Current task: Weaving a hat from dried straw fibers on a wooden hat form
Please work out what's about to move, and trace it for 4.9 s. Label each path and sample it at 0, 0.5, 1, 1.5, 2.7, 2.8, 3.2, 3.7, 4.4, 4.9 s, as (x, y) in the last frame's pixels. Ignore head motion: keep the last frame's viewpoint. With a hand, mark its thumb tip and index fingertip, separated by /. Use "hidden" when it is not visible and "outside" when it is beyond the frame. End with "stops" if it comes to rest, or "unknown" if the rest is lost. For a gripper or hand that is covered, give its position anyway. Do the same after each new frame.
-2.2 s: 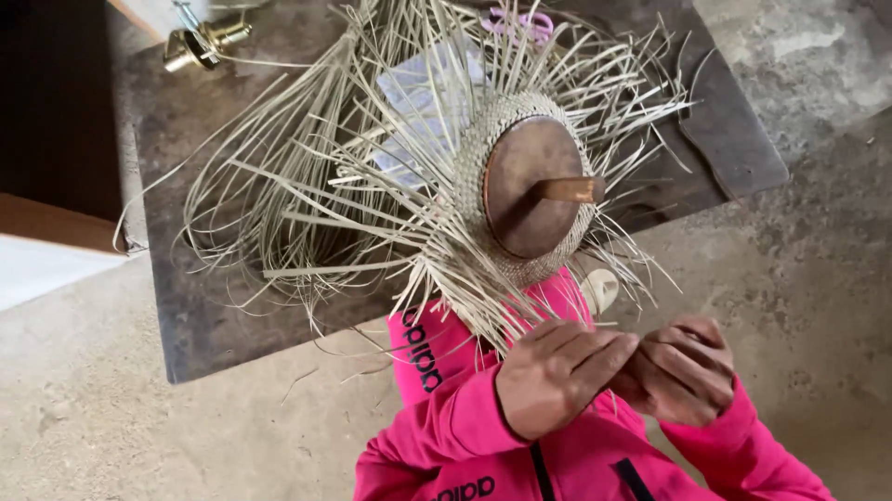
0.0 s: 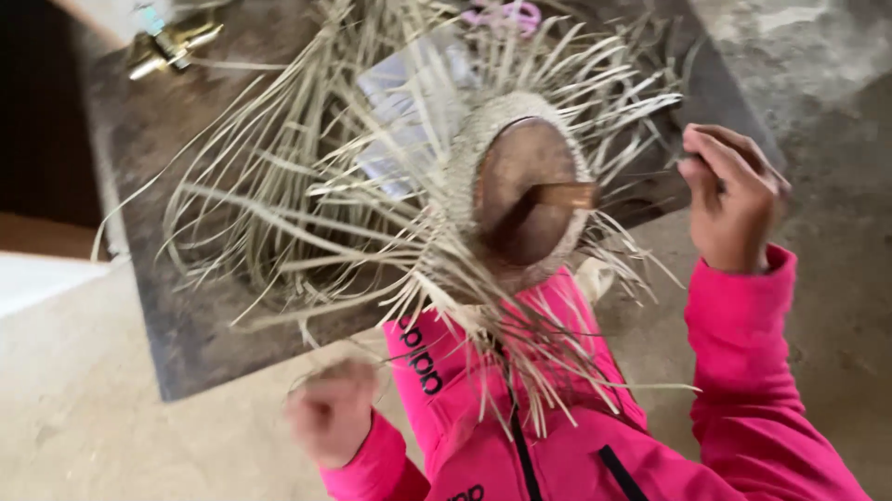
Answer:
left hand: (286, 403)/(334, 392) (414, 280)/(403, 262) (400, 249)/(393, 224) (423, 273)/(394, 261) (443, 238)/(451, 246) (442, 244)/(448, 246) (438, 242)/(429, 227) (408, 258)/(400, 231) (451, 244)/(445, 237) (432, 230)/(430, 224)
right hand: (686, 158)/(681, 143) (437, 312)/(462, 302) (473, 316)/(483, 320) (475, 323)/(482, 322) (453, 227)/(452, 228) (449, 229)/(456, 225) (449, 274)/(463, 276) (395, 374)/(414, 376) (405, 196)/(410, 200) (419, 286)/(423, 288)

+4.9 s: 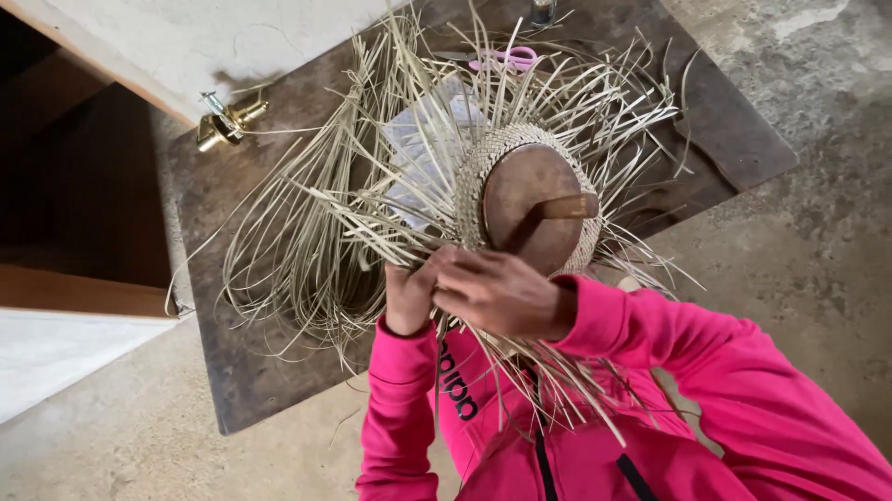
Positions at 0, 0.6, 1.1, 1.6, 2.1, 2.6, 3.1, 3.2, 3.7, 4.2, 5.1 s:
partly woven straw hat on wooden form: (519, 212) (518, 210) (519, 208) (522, 210) (521, 211) (518, 214) (490, 222) (486, 223) (478, 226) (475, 227) (481, 223)
left hand: (451, 248)/(449, 243) (456, 249)/(450, 246) (462, 250)/(454, 251) (461, 233)/(455, 225) (468, 241)/(460, 243) (442, 296)/(436, 298) (433, 286)/(439, 286) (432, 288)/(437, 287) (433, 296)/(431, 291) (428, 292)/(428, 290) (435, 289)/(445, 290)
right hand: (441, 296)/(444, 297) (434, 348)/(443, 350) (442, 308)/(448, 301) (425, 368)/(427, 366) (425, 367)/(428, 365) (411, 355)/(416, 359) (452, 366)/(449, 362) (469, 349)/(461, 346) (427, 304)/(430, 291) (437, 299)/(435, 300) (463, 282)/(465, 280)

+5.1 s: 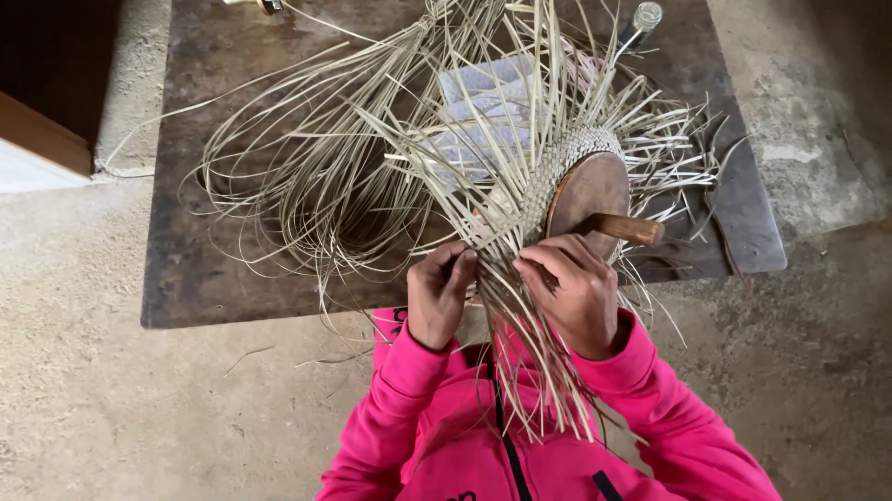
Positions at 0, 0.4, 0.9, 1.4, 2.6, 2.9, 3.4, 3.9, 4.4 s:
partly woven straw hat on wooden form: (557, 206) (556, 207) (563, 208) (580, 209) (592, 209) (589, 210) (580, 210) stops
right hand: (518, 257)/(521, 257) (501, 267)/(511, 257) (514, 261)/(491, 247) (483, 257)/(483, 243) (502, 267)/(501, 267) (479, 243)/(483, 249) (470, 245)/(484, 240) (500, 259)/(504, 261) (470, 227)/(484, 228)

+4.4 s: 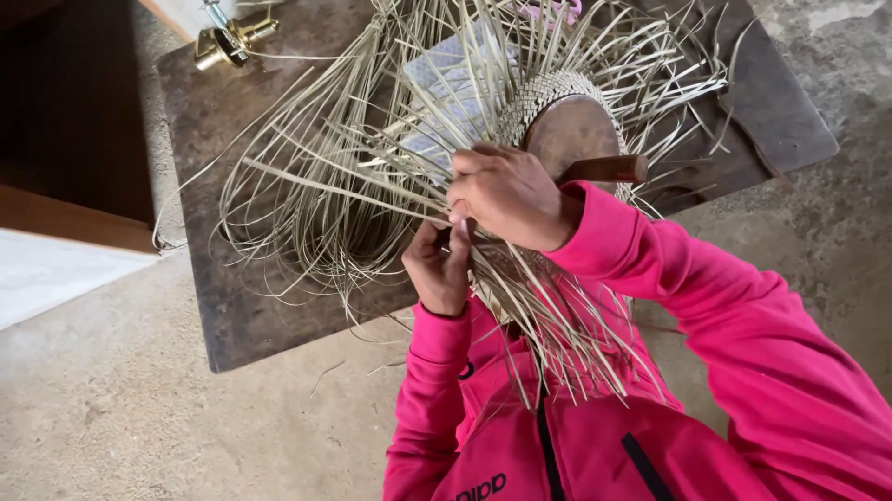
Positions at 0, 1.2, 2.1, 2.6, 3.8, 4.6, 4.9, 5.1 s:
partly woven straw hat on wooden form: (549, 161) (549, 163) (555, 167) (538, 153) (517, 172) (511, 175) (511, 174) (495, 183)
left hand: (461, 220)/(461, 223) (463, 215)/(458, 237) (485, 238)/(485, 241) (483, 236)/(486, 238) (484, 232)/(489, 246) (472, 240)/(483, 249) (481, 237)/(484, 255) (486, 236)/(491, 242)
right hand: (447, 212)/(461, 209) (565, 134)/(589, 110) (607, 126)/(612, 113) (477, 236)/(482, 225) (497, 256)/(498, 264) (469, 216)/(482, 222) (467, 225)/(470, 225) (474, 187)/(450, 160)

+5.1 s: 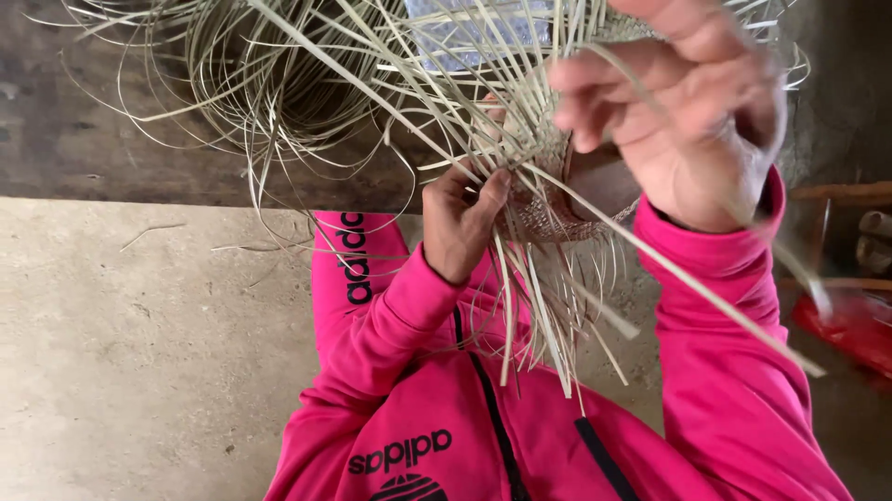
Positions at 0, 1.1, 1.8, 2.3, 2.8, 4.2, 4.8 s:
partly woven straw hat on wooden form: (588, 122) (607, 119) (598, 121) (594, 122) (598, 124) (612, 120) (617, 123)
left hand: (502, 176)/(501, 184) (507, 163)/(503, 179) (505, 165)/(504, 178) (507, 165)/(503, 181) (507, 175)/(500, 178) (519, 159)/(517, 171) (523, 157)/(518, 153)
right hand: (634, 124)/(596, 61) (548, 183)/(540, 192) (540, 196)/(547, 179) (540, 189)/(541, 173) (485, 141)/(497, 125) (506, 153)/(519, 140) (486, 127)/(512, 111)

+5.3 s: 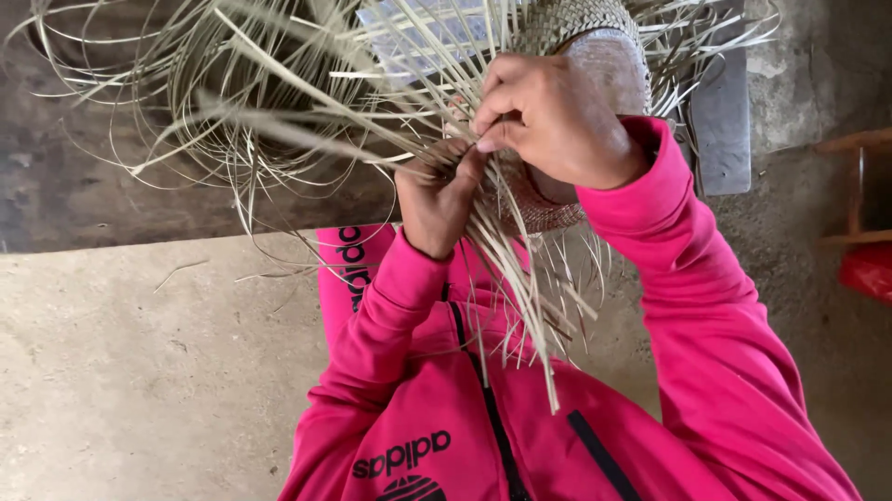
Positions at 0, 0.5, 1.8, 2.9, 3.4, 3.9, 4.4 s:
partly woven straw hat on wooden form: (562, 103) (568, 102) (561, 113) (572, 107) (585, 105) stops
left hand: (481, 146)/(487, 152) (485, 148)/(479, 172) (486, 144)/(474, 164) (490, 146)/(480, 167) (498, 144)/(497, 136) (496, 148)/(492, 160) (486, 145)/(485, 156)
right hand: (471, 143)/(475, 131) (452, 117)/(467, 118) (476, 210)/(501, 146) (473, 110)/(476, 112) (496, 118)/(484, 124) (487, 111)/(478, 113) (506, 156)/(514, 173)

